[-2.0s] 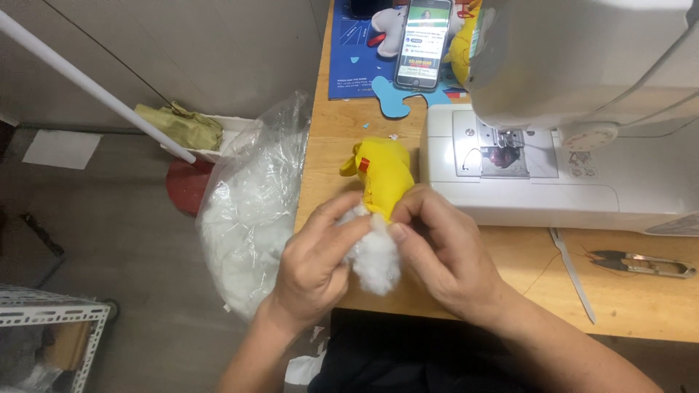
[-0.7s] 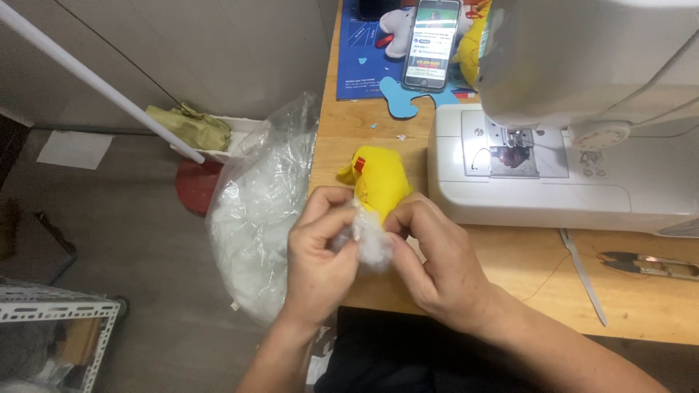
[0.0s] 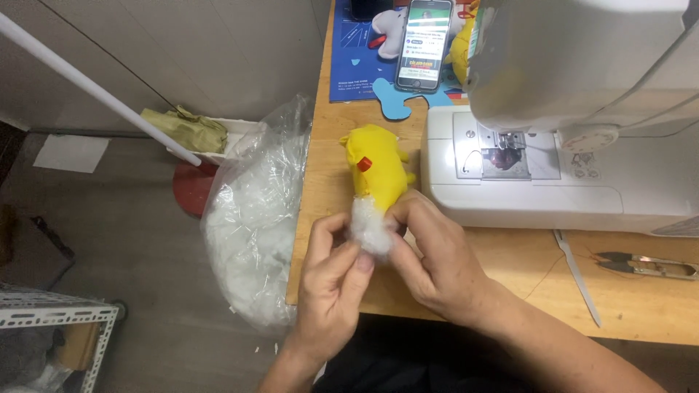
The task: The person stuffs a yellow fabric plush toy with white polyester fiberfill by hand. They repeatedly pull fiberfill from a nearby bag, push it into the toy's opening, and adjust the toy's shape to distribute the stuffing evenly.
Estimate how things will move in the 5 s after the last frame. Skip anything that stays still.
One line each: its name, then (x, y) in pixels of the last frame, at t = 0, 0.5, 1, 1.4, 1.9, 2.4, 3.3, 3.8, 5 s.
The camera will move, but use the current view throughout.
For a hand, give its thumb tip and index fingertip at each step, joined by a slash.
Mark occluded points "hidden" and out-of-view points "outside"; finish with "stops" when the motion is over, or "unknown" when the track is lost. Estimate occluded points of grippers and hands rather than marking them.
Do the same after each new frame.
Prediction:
yellow fabric plush toy: (377, 167) (380, 170) (363, 185) (374, 179) (367, 188) (404, 211) (408, 211) (413, 201) (426, 218)
clump of white fiberfill: (369, 227) (372, 229) (347, 233) (359, 231) (364, 260) (389, 293) (369, 291) (388, 283) (375, 275)
left hand: (367, 256)/(379, 262) (367, 234)/(375, 255) (353, 233)/(339, 226) (361, 256)/(366, 239) (368, 262)/(360, 245) (386, 300)/(385, 287) (362, 272)/(379, 249) (381, 270)/(397, 242) (414, 263)/(385, 209)
right hand: (390, 234)/(394, 235) (395, 229)/(395, 230) (371, 250)/(378, 256) (381, 238)/(387, 246) (381, 249)/(386, 239) (433, 202)/(385, 177) (404, 217)/(388, 173) (402, 211)/(393, 200) (409, 238)/(384, 227)

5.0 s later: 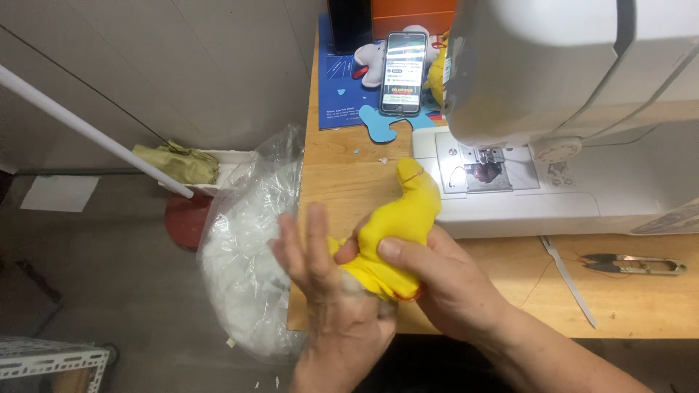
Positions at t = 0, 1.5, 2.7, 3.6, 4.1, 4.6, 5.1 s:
yellow fabric plush toy: (398, 229) (355, 217) (364, 226) (376, 220) (394, 228) (396, 215) (397, 233)
clump of white fiberfill: (356, 286) (385, 302) hidden hidden hidden hidden hidden
left hand: (393, 273)/(360, 223) (387, 236)/(362, 172) (388, 246)/(380, 213) (416, 244)/(410, 222) (384, 228)/(390, 188) (378, 197)/(408, 179) (359, 204)/(396, 193)
right hand: (382, 248)/(359, 240) (351, 182)/(357, 187) (378, 233)/(419, 244) (387, 254)/(365, 237) (388, 262)/(402, 226) (404, 263)/(380, 241) (392, 273)/(376, 234)

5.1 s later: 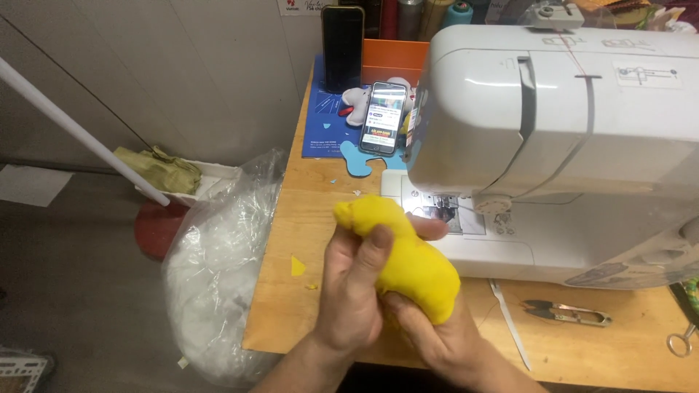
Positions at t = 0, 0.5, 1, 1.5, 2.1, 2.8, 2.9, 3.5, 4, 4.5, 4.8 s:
yellow fabric plush toy: (406, 259) (416, 266) (407, 245) (395, 239) (384, 234) (399, 224) (397, 224) (394, 237) (392, 244) (407, 248) (394, 251)
left hand: (382, 228)/(410, 222) (398, 242)/(382, 217) (398, 218)/(409, 213) (402, 233)/(411, 215) (383, 204)/(406, 228) (400, 239)/(382, 170) (394, 235)/(389, 174) (432, 252)/(441, 247) (369, 218)/(360, 159) (434, 242)/(436, 247) (384, 218)/(404, 231)
right hand: (395, 297)/(383, 258) (402, 305)/(404, 254) (394, 364)/(393, 316) (386, 273)/(368, 237) (381, 276)/(370, 267) (412, 262)/(411, 240) (410, 266)/(409, 241) (390, 295)/(378, 282) (395, 297)/(386, 265) (401, 304)/(392, 298) (374, 295)/(363, 262)

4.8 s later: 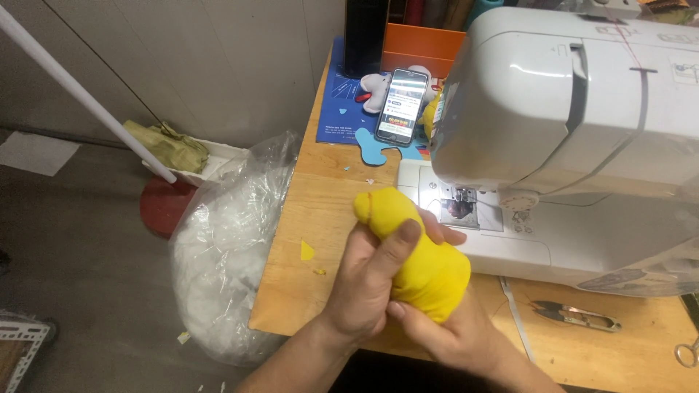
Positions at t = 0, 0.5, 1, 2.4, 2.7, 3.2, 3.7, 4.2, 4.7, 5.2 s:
yellow fabric plush toy: (418, 257) (430, 260) (434, 268) (424, 281) (424, 273) (426, 274) (424, 276) (428, 276) (418, 253) (421, 233)
left hand: (416, 224)/(433, 238) (417, 232)/(422, 210) (439, 241)/(469, 254) (366, 246)/(429, 194) (408, 245)/(398, 210) (425, 250)/(432, 216) (440, 250)/(454, 252) (422, 241)/(432, 218) (385, 204)/(418, 201) (415, 216)/(411, 202)
right hand: (392, 299)/(382, 265) (399, 308)/(388, 291) (417, 322)/(410, 316) (412, 341)/(401, 306) (412, 322)/(403, 279) (406, 330)/(404, 315) (406, 324)/(399, 301) (400, 334)/(394, 299) (407, 306)/(400, 279) (448, 265)/(435, 250)

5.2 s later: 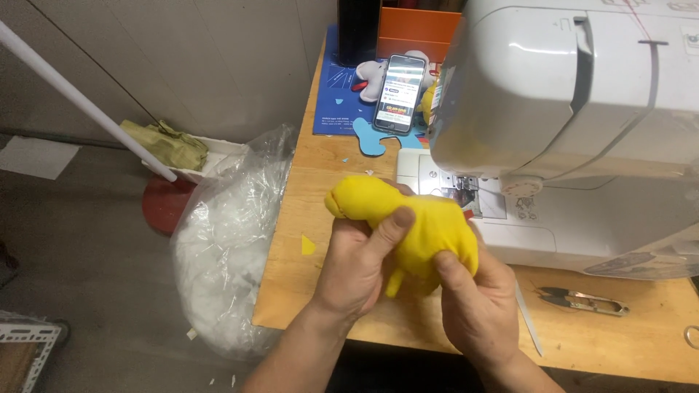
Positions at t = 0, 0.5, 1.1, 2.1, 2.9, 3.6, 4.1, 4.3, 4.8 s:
yellow fabric plush toy: (415, 227) (396, 228) (372, 233) (371, 224) (396, 229) (405, 243) (395, 240) (398, 243) (402, 242)
left hand: (407, 209)/(404, 194) (371, 199)/(374, 183) (341, 197)/(345, 188) (347, 181)/(345, 162) (431, 256)/(396, 259) (398, 237)/(388, 217) (410, 253)/(408, 230) (407, 253)/(405, 232) (402, 267)/(399, 250)
right hand: (444, 259)/(431, 244) (426, 288)/(449, 287) (416, 282)/(468, 291) (419, 254)/(421, 255) (417, 251)/(432, 236) (427, 259)/(419, 245) (414, 271)/(413, 253) (412, 277)/(415, 276) (426, 268)/(427, 269)

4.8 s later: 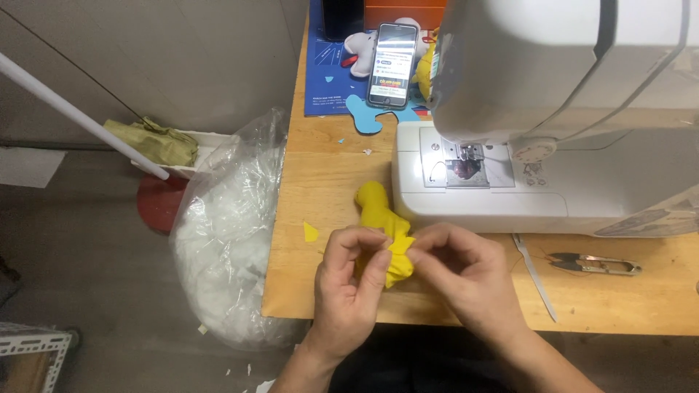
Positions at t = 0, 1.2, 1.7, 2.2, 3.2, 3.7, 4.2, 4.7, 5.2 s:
yellow fabric plush toy: (384, 231) (385, 260) (391, 257) (376, 221) (380, 228) (384, 234) (384, 235) (382, 242) (367, 239)
left hand: (385, 257)/(381, 240) (393, 265)/(392, 243) (397, 267)/(396, 258) (417, 266)/(409, 267) (420, 290)/(416, 286) (363, 258)/(358, 229) (385, 271)/(370, 230) (372, 281)/(359, 235) (366, 275)/(373, 219)
right hand: (411, 256)/(413, 257) (418, 267)/(429, 253) (461, 271)/(454, 258) (426, 266)/(448, 263) (419, 300)/(385, 271) (408, 265)/(397, 270) (397, 276)/(395, 296) (410, 272)/(404, 266) (397, 269)/(391, 268)

